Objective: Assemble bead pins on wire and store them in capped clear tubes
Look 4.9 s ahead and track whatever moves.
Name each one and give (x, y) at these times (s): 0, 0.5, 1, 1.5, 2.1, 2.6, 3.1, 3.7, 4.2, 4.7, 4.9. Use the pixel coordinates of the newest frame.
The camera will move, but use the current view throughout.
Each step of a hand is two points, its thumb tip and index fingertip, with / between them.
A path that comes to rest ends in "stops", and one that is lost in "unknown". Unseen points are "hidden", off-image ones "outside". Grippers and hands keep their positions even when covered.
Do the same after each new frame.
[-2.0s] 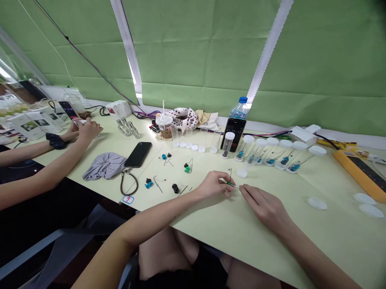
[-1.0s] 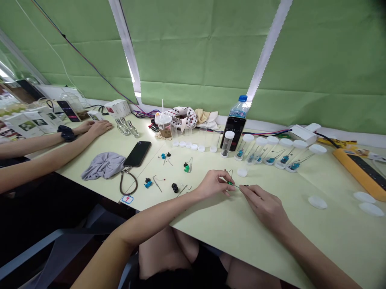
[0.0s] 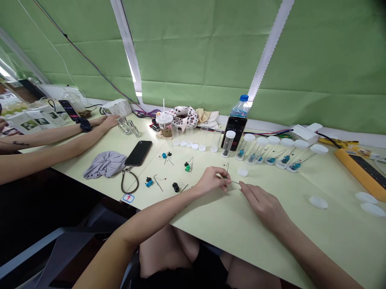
left hand: (234, 184)/(231, 183) (234, 185)/(231, 185) (234, 187)/(231, 184) (235, 187)/(231, 185) (235, 186)/(232, 187) (237, 189)/(233, 188) (238, 191)/(233, 188) (234, 185)/(230, 185) (236, 188)/(232, 188) (238, 190)/(232, 188) (238, 191)/(233, 188)
right hand: (249, 194)/(239, 184) (252, 195)/(238, 185) (253, 196)/(240, 187) (248, 193)/(239, 191) stops

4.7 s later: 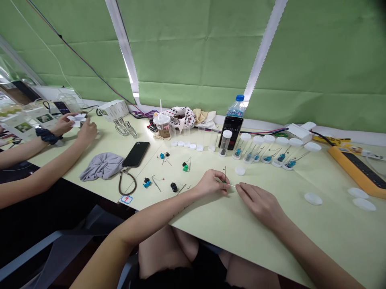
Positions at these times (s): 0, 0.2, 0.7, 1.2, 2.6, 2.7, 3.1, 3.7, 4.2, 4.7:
green bead pin with wire: (224, 181) (226, 183) (224, 181) (226, 182) (221, 171) (220, 171) (222, 172) (235, 180) stops
left hand: (235, 188)/(229, 187) (235, 190)/(230, 186) (234, 187)/(230, 186) (236, 189)/(230, 187) (224, 171)/(224, 170) (224, 172)/(223, 170) (224, 173)/(225, 170) (233, 181)/(232, 176) stops
right hand: (246, 194)/(235, 189) (247, 193)/(237, 188) (238, 193)/(234, 186) (244, 191)/(243, 194) (243, 184)/(243, 181) (242, 185)/(243, 183) (239, 184)/(239, 183) stops

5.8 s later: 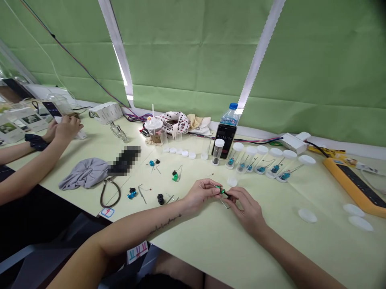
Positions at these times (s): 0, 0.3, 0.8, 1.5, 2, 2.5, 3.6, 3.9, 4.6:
small black knob: (226, 193) (227, 194) (226, 195) (226, 195) (226, 195) (226, 195) (226, 194) (229, 198) (233, 199)
left hand: (220, 191)/(221, 188) (220, 191)/(220, 188) (220, 192)/(221, 189) (220, 195)/(220, 190) (221, 195)/(221, 190) (220, 195)/(217, 191) (220, 192)/(221, 188) (224, 197)/(223, 191) (224, 197)/(222, 177)
right hand: (229, 201)/(227, 195) (230, 200)/(228, 195) (231, 202)/(227, 198) (230, 202)/(227, 198) (231, 202)/(227, 199) (232, 200)/(228, 197) (232, 203)/(227, 197) (233, 206)/(229, 199) (232, 202)/(233, 184)

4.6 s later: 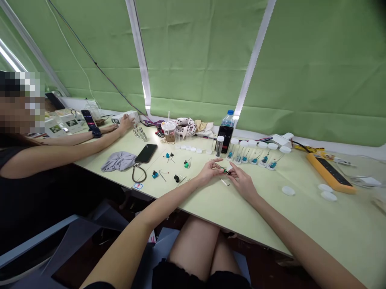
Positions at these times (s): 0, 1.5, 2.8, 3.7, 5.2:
green bead pin with wire: (226, 171) (224, 167) (222, 170) (221, 170) (216, 166)
small black knob: (230, 173) (227, 171) (225, 173) (225, 173) (221, 169)
left hand: (223, 170)/(222, 160) (222, 167)/(223, 167) (222, 170)/(222, 170) (222, 171)/(222, 170) (220, 167)/(217, 166)
right hand: (230, 175)/(230, 163) (230, 175)/(226, 171) (229, 178)/(226, 174) (229, 178)/(226, 175) (225, 177)/(226, 171)

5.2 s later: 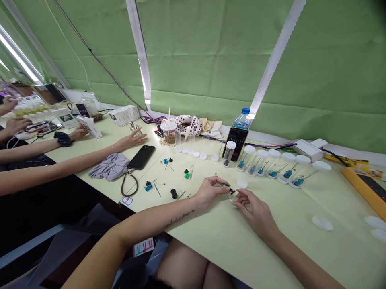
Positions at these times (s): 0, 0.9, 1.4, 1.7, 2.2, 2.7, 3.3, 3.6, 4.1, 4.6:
left hand: (231, 190)/(227, 185) (231, 194)/(230, 190) stops

